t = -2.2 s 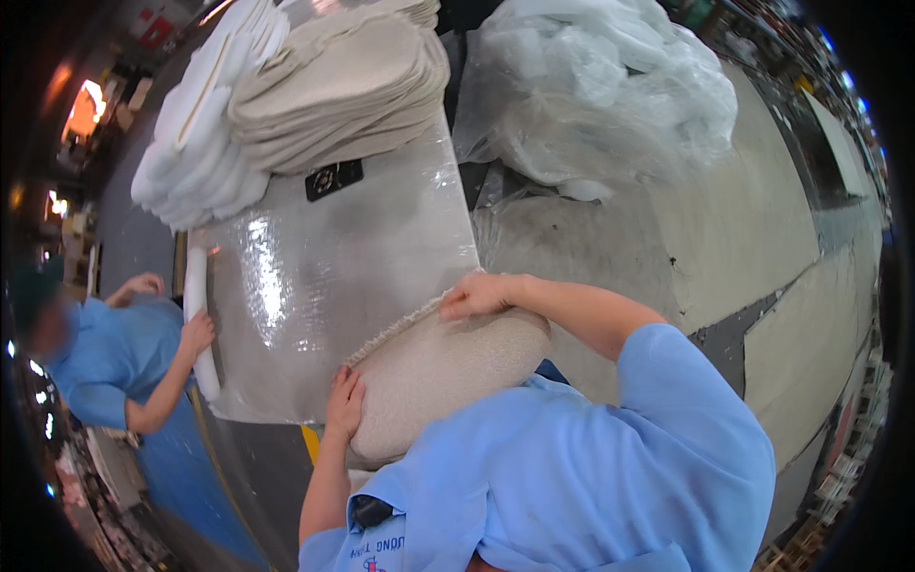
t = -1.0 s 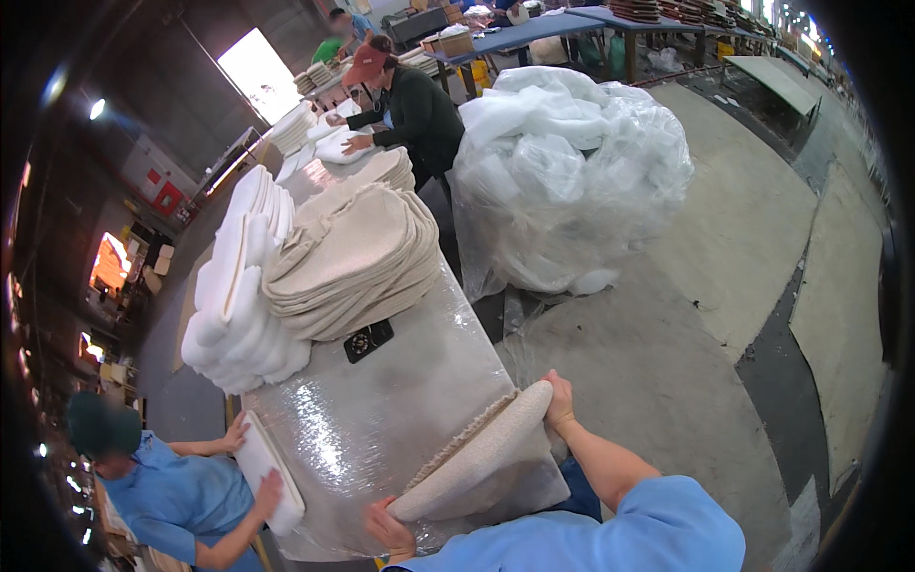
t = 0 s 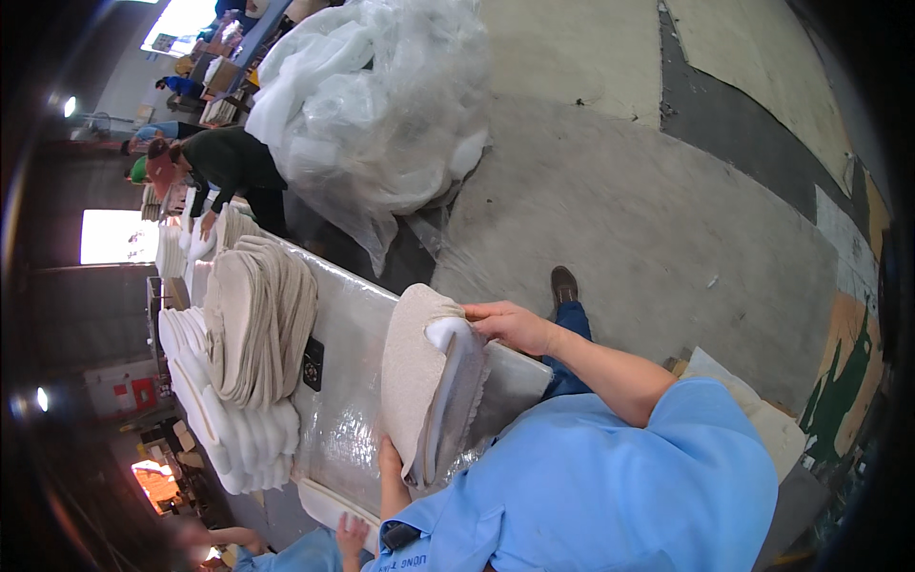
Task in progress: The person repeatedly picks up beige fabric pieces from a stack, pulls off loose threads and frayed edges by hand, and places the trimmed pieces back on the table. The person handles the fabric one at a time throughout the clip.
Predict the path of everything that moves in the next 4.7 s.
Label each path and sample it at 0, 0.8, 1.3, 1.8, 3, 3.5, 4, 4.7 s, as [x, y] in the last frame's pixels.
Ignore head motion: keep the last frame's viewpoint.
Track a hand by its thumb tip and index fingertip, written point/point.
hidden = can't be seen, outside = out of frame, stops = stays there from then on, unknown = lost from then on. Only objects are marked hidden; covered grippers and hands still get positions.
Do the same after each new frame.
padded chair backrest in beige fabric cover: [429, 380] [410, 371] [426, 364] [430, 362] [426, 370] [397, 388] [413, 367] [402, 368]
small white padding scrap: hidden hidden hidden hidden [351, 414] [324, 377] [344, 421] hidden
left hand: [372, 428]/[392, 421] [414, 432]/[429, 425] [464, 413]/[480, 402] [407, 349]/[358, 332] [393, 348]/[359, 341] [356, 370]/[313, 384] [353, 429]/[335, 422] [458, 492]/[457, 487]
right hand: [470, 319]/[447, 315] [344, 298]/[352, 286] [360, 307]/[357, 297] [357, 313]/[354, 306] [345, 390]/[354, 378] [329, 376]/[332, 363] [362, 365]/[341, 353] [367, 370]/[348, 363]

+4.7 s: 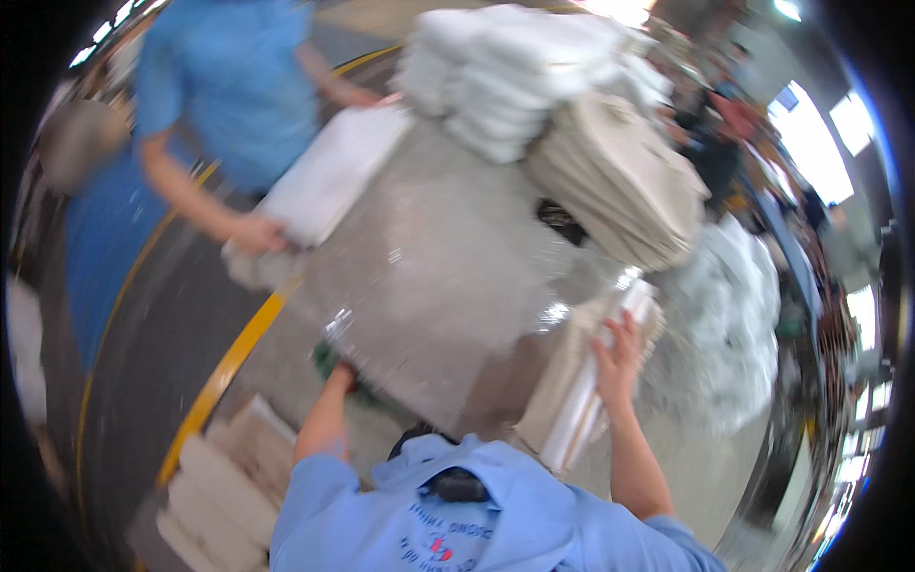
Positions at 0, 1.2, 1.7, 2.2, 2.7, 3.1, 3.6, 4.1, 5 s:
padded chair backrest in beige fabric cover: [589, 379] [566, 377] [573, 372] [585, 370] [583, 379] [595, 384] [611, 378] [606, 367] [630, 350]
left hand: [364, 339]/[363, 331] [638, 273]/[633, 273] [635, 300]/[642, 300] [652, 317]/[650, 319] [650, 322]/[644, 326] [654, 320]/[650, 326] [654, 326]/[651, 332] [645, 318]/[650, 322] [651, 324]/[649, 330]
right hand: [593, 339]/[603, 320] [590, 340]/[609, 321] [649, 327]/[632, 322] [652, 316]/[635, 320] [648, 321]/[629, 330] [647, 325]/[634, 339] [632, 346]/[635, 359] [633, 330]/[631, 345] [630, 347]/[636, 356]

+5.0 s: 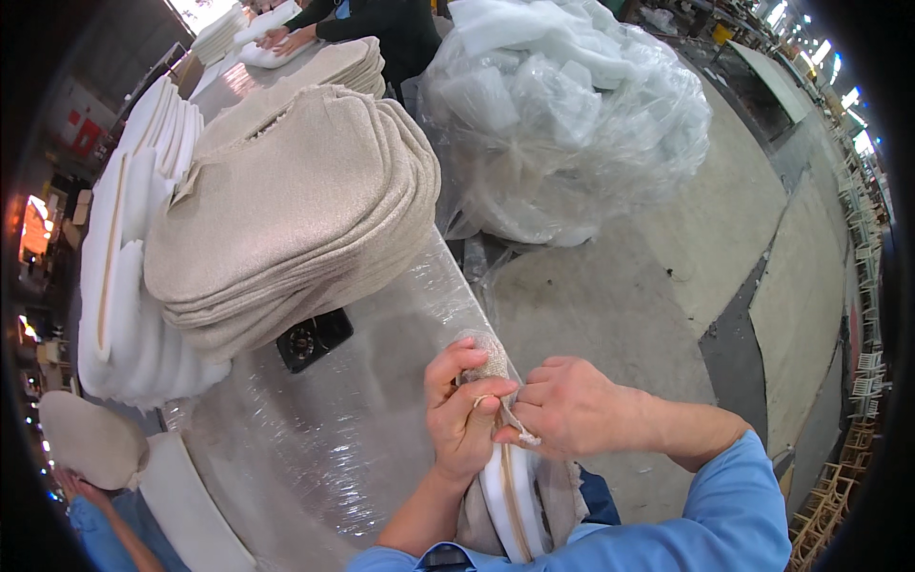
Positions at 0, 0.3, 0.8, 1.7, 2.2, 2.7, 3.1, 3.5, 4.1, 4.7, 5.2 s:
padded chair backrest in beige fabric cover: [508, 469] [493, 459] [489, 451] [479, 456] [485, 462] [493, 467] [491, 443] [494, 434] [505, 444] stops
left hand: [498, 394]/[510, 386] [482, 414]/[493, 403] [464, 428]/[480, 413] [449, 428]/[465, 414] [442, 397]/[449, 343] [471, 391]/[488, 371] [467, 408]/[484, 395] [433, 385]/[445, 359] [454, 355]/[467, 339] [451, 377]/[464, 348] [486, 366]/[502, 362]
right hand: [509, 440]/[535, 422] [513, 432]/[527, 423] [461, 336]/[427, 360] [465, 347]/[416, 349] [478, 411]/[489, 384] [468, 441]/[498, 429] [504, 299]/[467, 319] [505, 325]/[446, 317] [501, 385]/[522, 379] [496, 396]/[521, 390] [503, 403]/[525, 396]

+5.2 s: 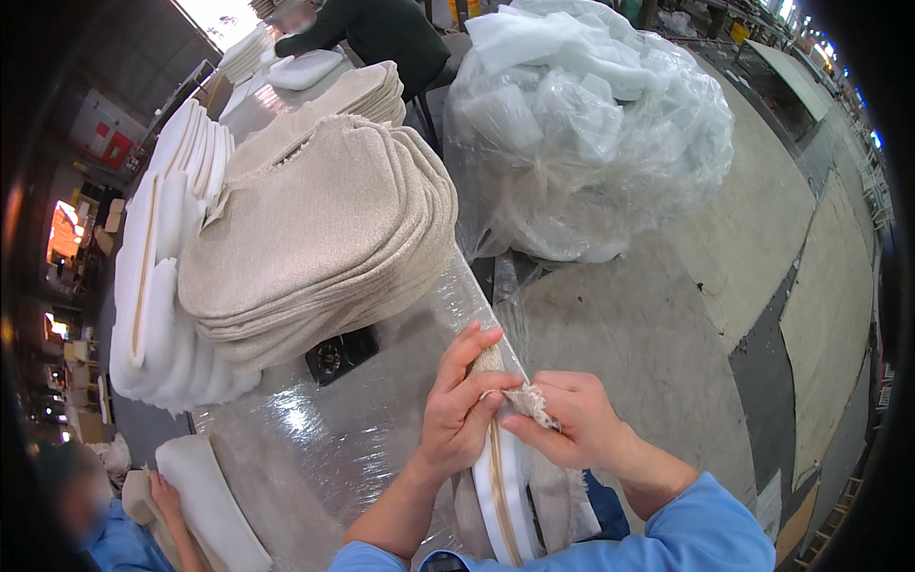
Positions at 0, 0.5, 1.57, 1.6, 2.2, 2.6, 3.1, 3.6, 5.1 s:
padded chair backrest in beige fabric cover: [508, 465] [500, 456] [482, 470] [477, 476] [467, 474] [470, 477] [463, 489] [435, 473] [462, 472]
left hand: [497, 390]/[513, 386] [481, 423]/[498, 426] [467, 454]/[483, 447] [466, 460]/[481, 450] [444, 409]/[434, 375] [453, 400]/[447, 383] [437, 413]/[442, 404] [425, 443]/[428, 437] [448, 446]/[450, 429]
right hand: [510, 427]/[533, 420] [493, 343]/[446, 360] [475, 352]/[431, 376] [471, 359]/[429, 380] [459, 423]/[476, 410] [457, 441]/[469, 427] [452, 464]/[453, 447] [425, 376]/[398, 373] [424, 376]/[415, 382]

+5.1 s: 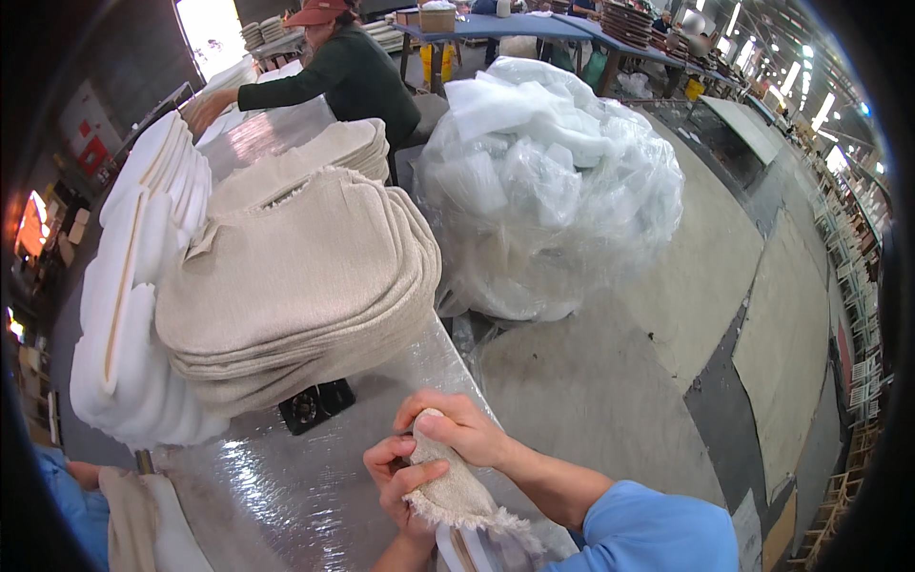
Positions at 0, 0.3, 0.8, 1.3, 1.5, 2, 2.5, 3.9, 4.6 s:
padded chair backrest in beige fabric cover: [460, 508] [457, 508] [476, 523] [471, 505] [455, 545] [520, 509] outside outside [458, 526]
left hand: [447, 484]/[445, 469] [439, 482]/[441, 467] [435, 451]/[439, 441] [489, 540]/[442, 502] outside/[413, 544] [402, 529]/[396, 498] outside outside outside
right hand: [418, 421]/[405, 429] [418, 421]/[403, 421] [415, 407]/[403, 403] [459, 335]/[433, 345] [525, 362]/[477, 380] [691, 448]/[659, 464] [635, 551]/[553, 554] [459, 476]/[441, 472] [506, 365]/[474, 385]

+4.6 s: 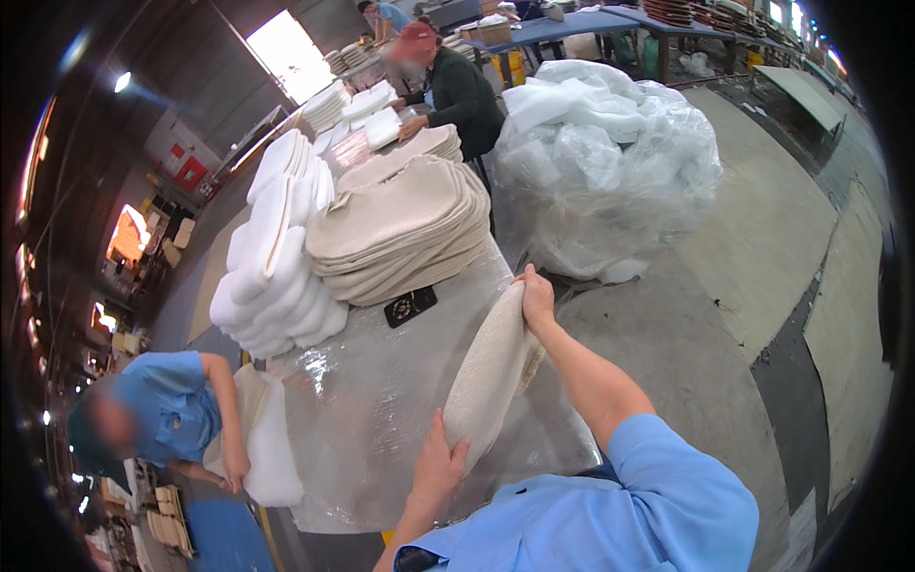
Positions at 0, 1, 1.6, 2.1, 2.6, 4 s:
padded chair backrest in beige fabric cover: [488, 376] [495, 368] [500, 373] [504, 373] [473, 372] [509, 384]
left hand: [466, 440]/[438, 411] [516, 314]/[498, 308] [534, 330]/[520, 312] [529, 334]/[523, 315] [465, 353]/[437, 330] [478, 294]/[473, 290]
right hand: [528, 262]/[511, 281] [524, 277]/[510, 284] [538, 293]/[523, 310] [533, 272]/[512, 294] [527, 286]/[512, 304] [481, 290]/[479, 275]

